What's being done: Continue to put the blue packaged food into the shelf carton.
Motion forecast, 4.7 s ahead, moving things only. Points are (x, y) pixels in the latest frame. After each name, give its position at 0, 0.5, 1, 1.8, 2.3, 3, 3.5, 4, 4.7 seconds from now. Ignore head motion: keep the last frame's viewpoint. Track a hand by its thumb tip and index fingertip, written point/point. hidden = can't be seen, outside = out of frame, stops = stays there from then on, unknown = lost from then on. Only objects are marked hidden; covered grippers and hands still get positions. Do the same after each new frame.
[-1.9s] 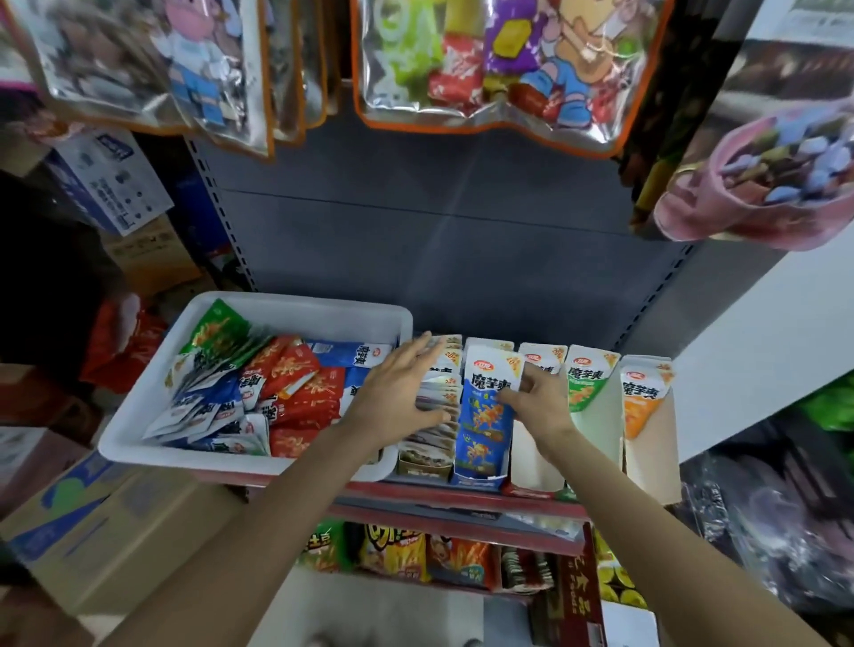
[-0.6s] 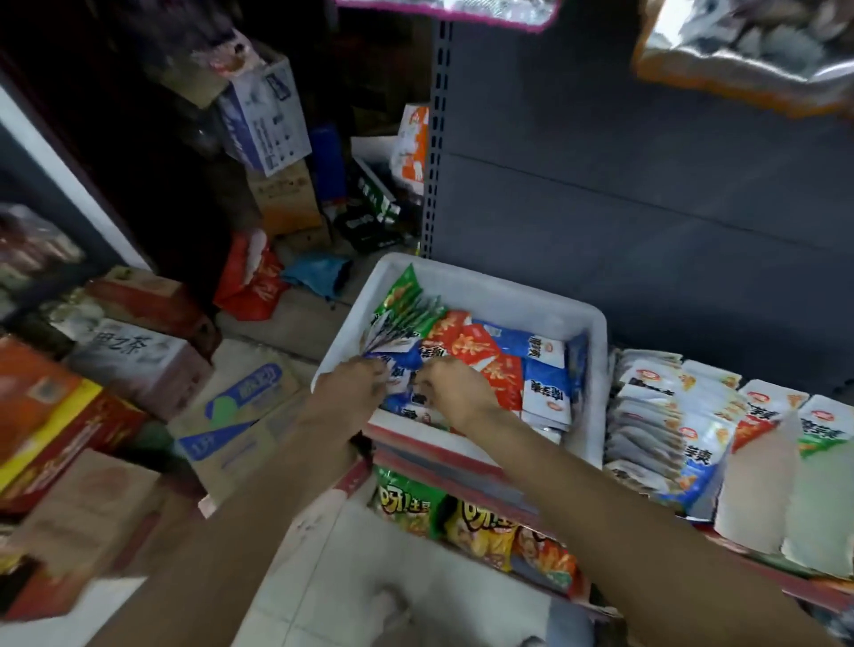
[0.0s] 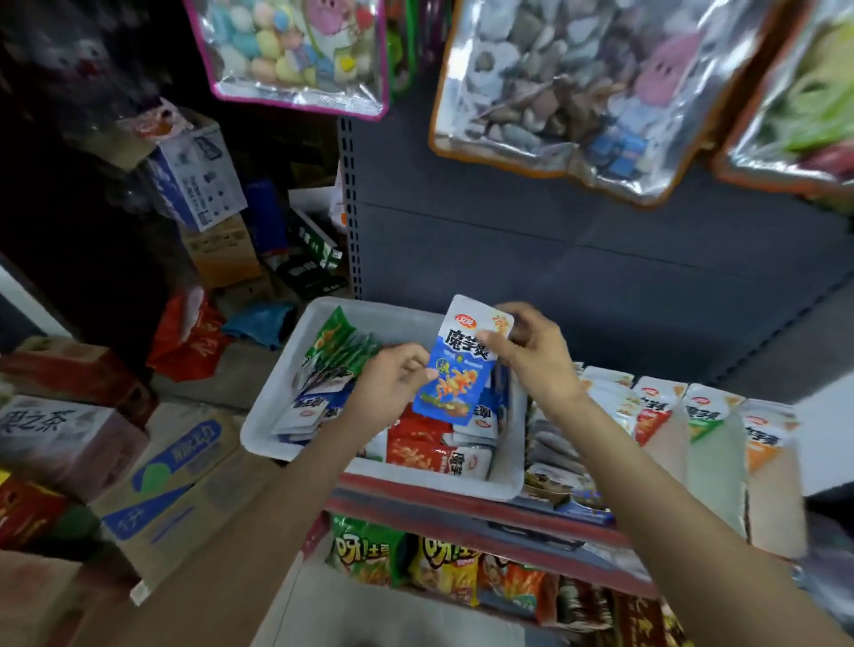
blue snack packet: (462, 360) (665, 391) (635, 457) (612, 463) (610, 448) (610, 448) (610, 448) (610, 448) hidden
blue snack packet: hidden hidden hidden hidden hidden (346, 401) (452, 356) (656, 370) (642, 418)
left hand: (433, 371)/(429, 373) (574, 438)/(557, 378) (577, 450)/(554, 388) (580, 449)/(555, 387) (457, 401)/(462, 386) (317, 400)/(313, 411) (428, 334)/(442, 331) (624, 424)/(616, 358) (610, 435)/(595, 364)
right hand: (481, 330)/(486, 324) (698, 359)/(696, 342) (640, 416)/(631, 398) (625, 438)/(609, 409) (533, 381)/(516, 351) (361, 421)/(361, 387) (466, 350)/(457, 345) (682, 344)/(687, 305) (663, 403)/(669, 400)

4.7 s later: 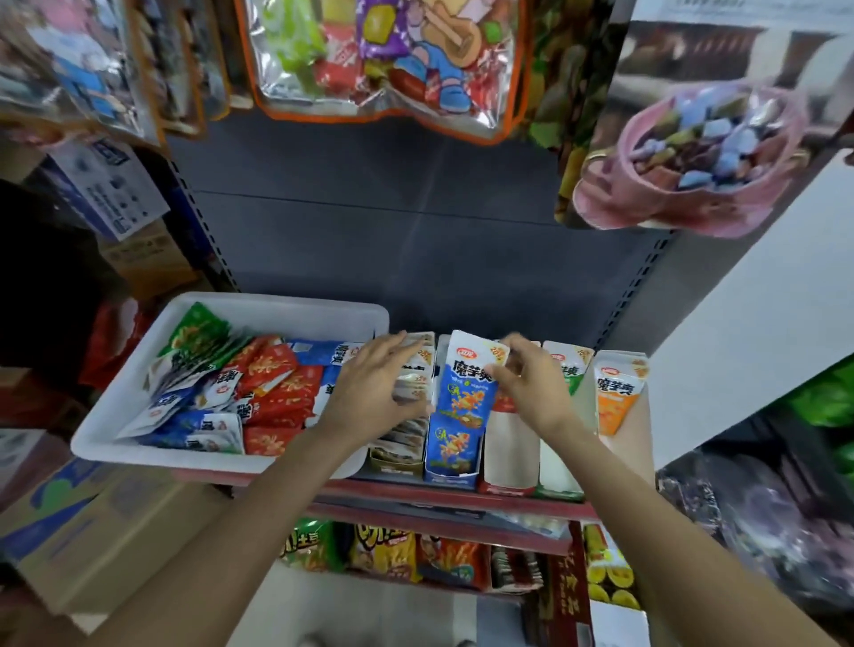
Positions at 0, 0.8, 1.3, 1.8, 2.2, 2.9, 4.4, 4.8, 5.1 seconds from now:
blue snack packet: (468, 380) (451, 417) (451, 417) (451, 417) hidden hidden hidden hidden hidden
blue snack packet: hidden hidden (187, 407) (164, 382) (272, 339) (460, 367) (445, 422) stops
blue snack packet: hidden hidden hidden hidden hidden hidden (176, 403) (186, 353) (319, 322)
left hand: (434, 400)/(421, 331) (295, 381)/(298, 347) (121, 416)/(143, 420) (168, 346)/(167, 357) (246, 306)/(238, 305) (413, 405)/(398, 326) (133, 391)/(134, 406) (165, 317)/(178, 325) (290, 308)/(277, 279)
right hand: (489, 363)/(493, 359) (337, 364)/(325, 349) (204, 418)/(215, 381) (182, 403)/(180, 340) (290, 325)/(296, 332) (484, 365)/(478, 357) (196, 421)/(203, 373) (194, 349)/(189, 361) (337, 314)/(330, 298)

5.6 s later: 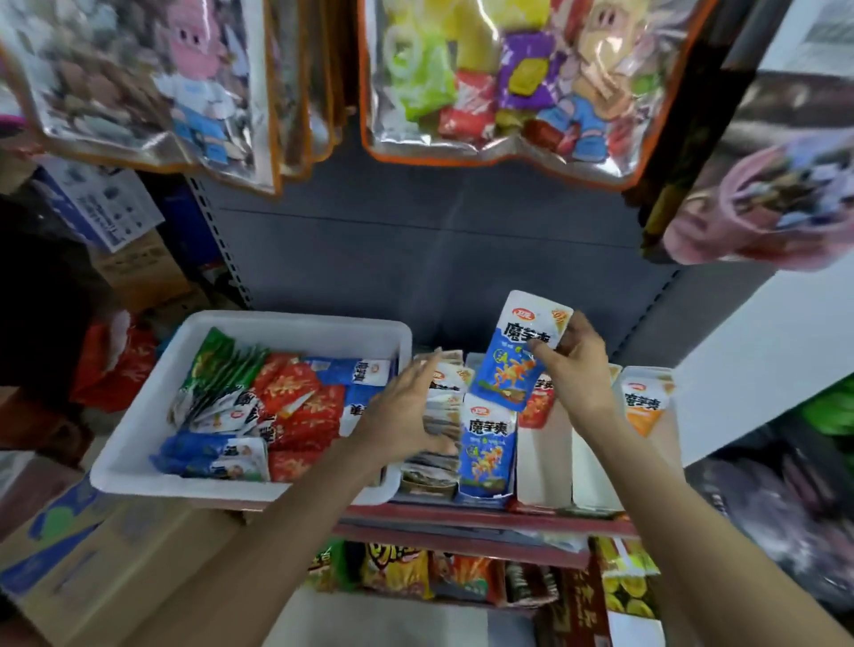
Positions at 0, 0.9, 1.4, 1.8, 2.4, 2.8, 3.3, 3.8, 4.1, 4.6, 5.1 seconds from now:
blue snack packet: (519, 351) (493, 450) (476, 449) (476, 449) (476, 449) (476, 449) (476, 449) hidden hidden hidden hidden
blue snack packet: hidden hidden hidden (224, 449) (228, 430) (271, 393) (501, 365) (493, 452) (492, 452) stops
left hand: (457, 449)/(439, 344) (458, 434)/(428, 361) (362, 418)/(366, 390) (197, 448)/(214, 434) (218, 430)/(227, 413) (261, 393)/(263, 402) (457, 428)/(428, 369) (462, 438)/(423, 376) (463, 435)/(422, 377) (333, 421)/(336, 400) (223, 440)/(237, 426)
right hand: (528, 340)/(538, 322) (509, 421)/(502, 380) (422, 400)/(406, 377) (251, 444)/(248, 424) (232, 423)/(238, 427) (300, 373)/(299, 370) (519, 339)/(525, 344) (510, 416)/(501, 395) (520, 420)/(489, 378) (403, 408)/(380, 382) (258, 443)/(262, 433)

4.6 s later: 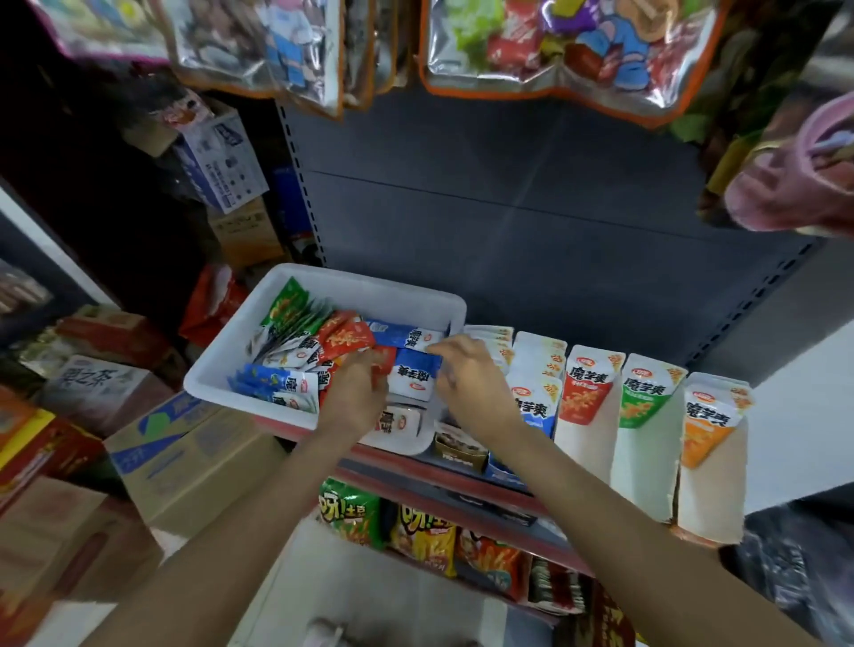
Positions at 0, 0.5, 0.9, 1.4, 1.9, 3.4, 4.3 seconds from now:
blue snack packet: hidden (304, 388) (302, 379) (412, 341) (557, 386) (523, 439) (523, 439)
left hand: (380, 372)/(385, 354) (286, 374)/(300, 366) (288, 359)/(290, 367) (379, 343)/(376, 324) (491, 427)/(473, 361) (409, 369)/(414, 354) (280, 371)/(282, 374)
right hand: (444, 368)/(427, 342) (314, 381)/(319, 375) (315, 357)/(317, 360) (434, 318)/(436, 334) (579, 364)/(583, 372) (462, 371)/(453, 348) (301, 370)/(311, 368)

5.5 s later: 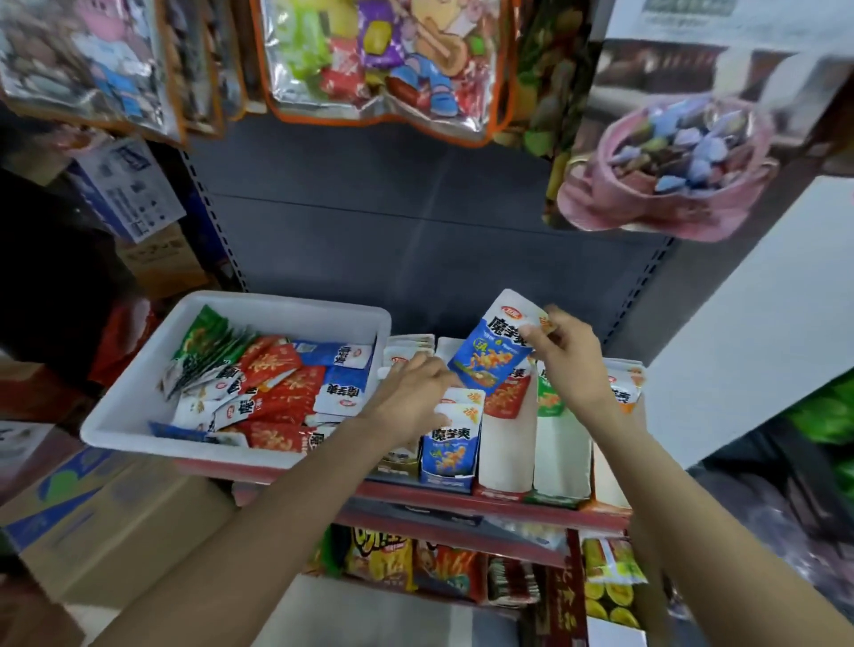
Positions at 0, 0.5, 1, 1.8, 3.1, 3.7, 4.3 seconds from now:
blue snack packet: (498, 343) (471, 375) (458, 387) hidden hidden hidden hidden
blue snack packet: (194, 435) (194, 435) (194, 435) (172, 426) (462, 289) (493, 340) (462, 387)
left hand: (452, 411)/(466, 368) (448, 413)/(462, 390) (443, 412)/(454, 384) (216, 411)/(241, 401) (412, 344)/(420, 328) (469, 403)/(457, 394) (451, 439)/(459, 393)
right hand: (523, 321)/(531, 335) (485, 357)/(484, 351) (476, 377)/(461, 382) (282, 389)/(276, 365) (488, 290)/(510, 325) (501, 336)/(501, 338) (484, 373)/(467, 377)

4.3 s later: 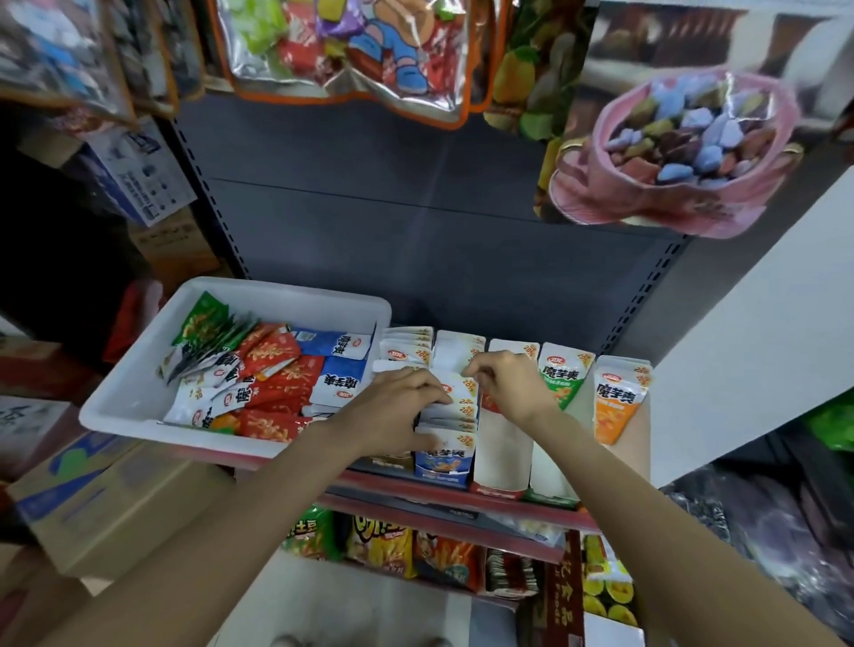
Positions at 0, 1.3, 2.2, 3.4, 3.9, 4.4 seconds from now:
blue snack packet: (332, 344) (319, 350) (451, 322) (454, 373) hidden hidden
left hand: (444, 436)/(456, 389) (282, 403)/(293, 355) (417, 352)/(407, 339) (440, 398)/(449, 366) (289, 381)/(293, 350) (272, 408)/(274, 359)
right hand: (482, 369)/(464, 372) (321, 361)/(324, 352) (464, 303)/(463, 302) (474, 366)/(458, 358) (319, 350)/(312, 345) (313, 402)/(326, 384)

